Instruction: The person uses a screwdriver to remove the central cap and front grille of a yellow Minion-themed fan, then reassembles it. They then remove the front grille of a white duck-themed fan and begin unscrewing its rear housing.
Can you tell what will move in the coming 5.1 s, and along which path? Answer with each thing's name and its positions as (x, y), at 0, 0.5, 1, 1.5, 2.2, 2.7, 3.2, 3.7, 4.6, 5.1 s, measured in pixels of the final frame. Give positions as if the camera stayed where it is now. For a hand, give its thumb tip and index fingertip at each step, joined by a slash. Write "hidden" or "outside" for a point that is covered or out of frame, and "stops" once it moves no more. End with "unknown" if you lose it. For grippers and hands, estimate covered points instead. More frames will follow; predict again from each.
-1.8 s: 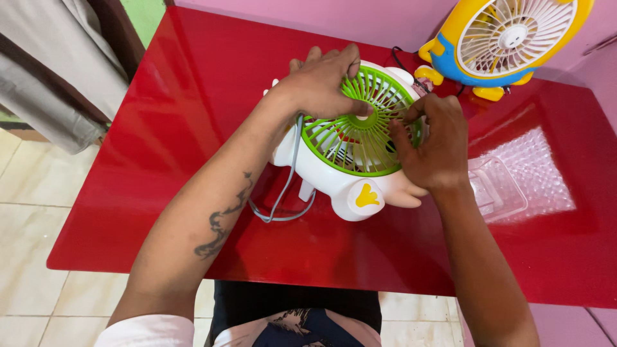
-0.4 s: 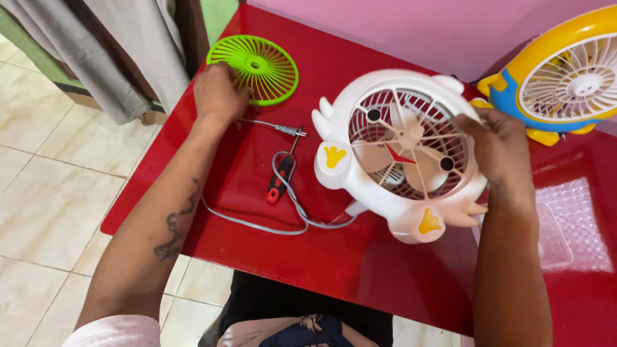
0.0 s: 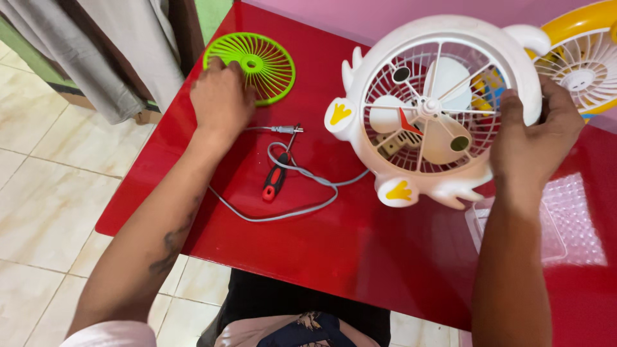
green round fan grille: (250, 67) (264, 65) stops
white duck-themed fan: (432, 108) (412, 103) (400, 76) (399, 62) (408, 80) (416, 84) stops
red and black screwdriver: (279, 171) (259, 126) (371, 107) (448, 108) (385, 170) (404, 172) (398, 171) (400, 168) (399, 165) (396, 165)
left hand: (252, 87)/(238, 77) (259, 134)/(242, 108) (357, 135)/(362, 102) (398, 155)/(395, 92) (340, 123)/(357, 67) (351, 143)/(361, 92) (350, 149)/(362, 100) (356, 148)/(365, 98) stops
right hand: (513, 98)/(525, 84) (449, 110)/(505, 86) (412, 104)/(466, 68) (446, 103)/(445, 91) (389, 185)/(397, 169) (412, 180)/(415, 172) (407, 178)/(408, 170) (402, 176)/(405, 170) (400, 175)/(408, 162) (411, 167)/(403, 173)

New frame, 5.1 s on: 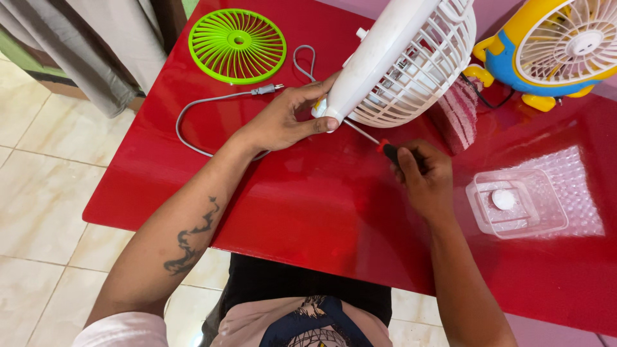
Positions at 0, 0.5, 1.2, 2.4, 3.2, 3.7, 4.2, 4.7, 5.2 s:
white duck-themed fan: (404, 59) (403, 58) (402, 58) (403, 57) (401, 58) (398, 58) (408, 47) stops
red and black screwdriver: (386, 147) (384, 148) (383, 148) (386, 147) (381, 153) (421, 157) (449, 109) (451, 115) (437, 117)
left hand: (338, 128)/(346, 77) (338, 128)/(344, 76) (346, 134)/(339, 64) (336, 133)/(333, 62) (338, 130)/(335, 70) (340, 122)/(332, 55) (391, 65)/outside (388, 74)/(380, 3) (384, 81)/(380, 11)
right hand: (400, 149)/(392, 156) (398, 159)/(392, 146) (402, 155)/(393, 147) (392, 159)/(397, 143) (391, 155)/(387, 149) (420, 171)/(433, 152) (451, 128)/(469, 109) (452, 132)/(467, 117) (437, 136)/(455, 113)

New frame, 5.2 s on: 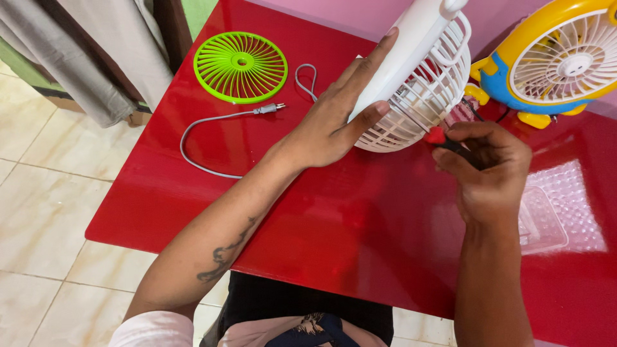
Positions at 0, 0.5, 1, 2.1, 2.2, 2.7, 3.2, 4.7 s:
left hand: (388, 105)/(383, 42) (390, 111)/(388, 47) (385, 105)/(386, 47) (374, 94)/(382, 44) (372, 92)/(382, 42) stops
right hand: (438, 156)/(455, 134) (421, 145)/(444, 141) (440, 150)/(459, 140) (459, 150)/(441, 148) (448, 146)/(443, 142) (431, 161)/(460, 142) (433, 154)/(458, 149) (424, 158)/(445, 148)

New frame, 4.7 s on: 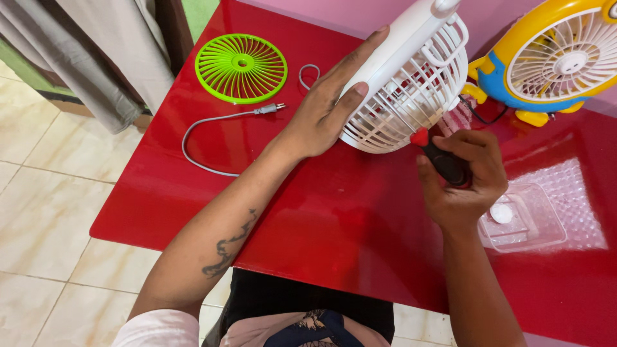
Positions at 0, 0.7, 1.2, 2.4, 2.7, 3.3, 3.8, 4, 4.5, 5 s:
white duck-themed fan: (407, 77) (409, 78) (403, 81) (440, 63) (440, 63) (402, 95) stops
red and black screwdriver: (423, 140) (422, 143) (433, 150) (462, 150) (488, 109) (519, 61) (508, 72) (508, 70) (505, 73) (516, 63)
left hand: (364, 86)/(374, 41) (366, 89)/(376, 43) (374, 80)/(372, 52) (429, 45)/(431, 27) (432, 63)/(433, 45) (432, 39)/outside (434, 44)/outside (434, 46)/outside (427, 48)/outside (425, 49)/outside
right hand: (418, 154)/(438, 144) (419, 153)/(436, 152) (437, 155)/(452, 151) (464, 158)/(484, 154) (491, 121)/(517, 123) (538, 81)/(554, 71) (523, 84)/(522, 85) (513, 76)/(511, 81) (534, 72)/(512, 89) (516, 83)/(544, 63)

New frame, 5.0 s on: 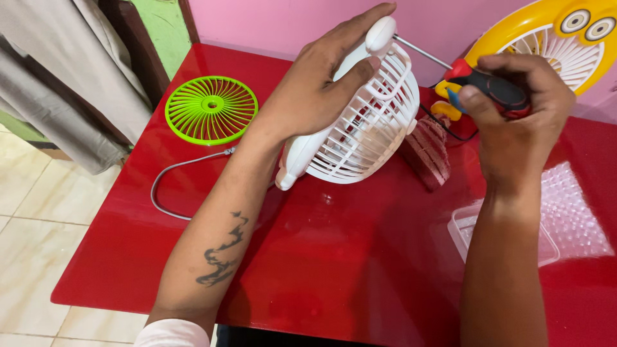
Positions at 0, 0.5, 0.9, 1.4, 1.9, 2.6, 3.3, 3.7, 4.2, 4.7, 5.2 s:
white duck-themed fan: (355, 110) (354, 110) (353, 109) (355, 110) (352, 110) (351, 116) (350, 113) (343, 123) (353, 132) (351, 137) (348, 140)
red and black screwdriver: (462, 72) (459, 71) (450, 74) (459, 70) (458, 66) (452, 83) (448, 92) (461, 88) (458, 87) (453, 98) (446, 105)
left hand: (371, 67)/(383, 8) (374, 59)/(379, 7) (373, 56)/(375, 6) (375, 63)/(385, 13) (371, 57)/(374, 9) (361, 76)/(374, 15) (362, 80)/(373, 11) (364, 124)/(370, 21) (370, 135)/(391, 33) (368, 120)/(388, 47) (394, 89)/(389, 44)
right hand: (466, 91)/(487, 70) (449, 90)/(486, 70) (484, 73)/(468, 81) (482, 78)/(487, 63) (459, 89)/(498, 64) (448, 107)/(474, 74) (446, 125)/(477, 87) (474, 108)/(477, 82) (469, 102)/(470, 78) (469, 106)/(463, 90) (458, 111)/(450, 107)

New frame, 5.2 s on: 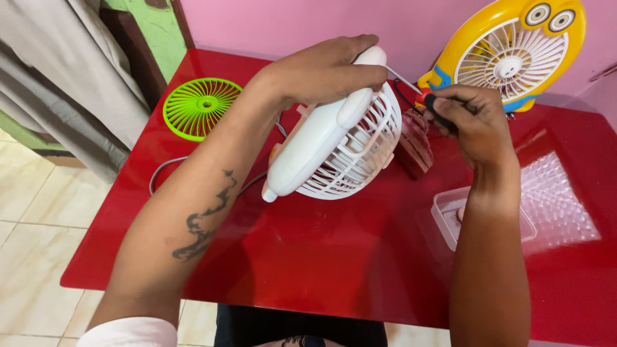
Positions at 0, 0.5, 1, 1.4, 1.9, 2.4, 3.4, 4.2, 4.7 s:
white duck-themed fan: (335, 131) (329, 133) (326, 133) (314, 128) (317, 132) stops
red and black screwdriver: (427, 98) (417, 113) (412, 118) (398, 120) (404, 121) (403, 122) (399, 125) stops
left hand: (375, 81)/(371, 42) (371, 103)/(373, 72) (361, 111)/(373, 53) (353, 99)/(370, 51) (352, 104)/(369, 51) (350, 104)/(366, 52) (350, 108)/(369, 54) (351, 107)/(373, 60) (351, 103)/(371, 53)
right hand: (438, 104)/(431, 100) (418, 119)/(419, 107) (413, 129)/(411, 122) (418, 124)/(392, 131) (412, 124)/(397, 127) (405, 131)/(409, 121) (403, 133)/(403, 128) (394, 132)/(414, 128) (407, 126)/(411, 123)

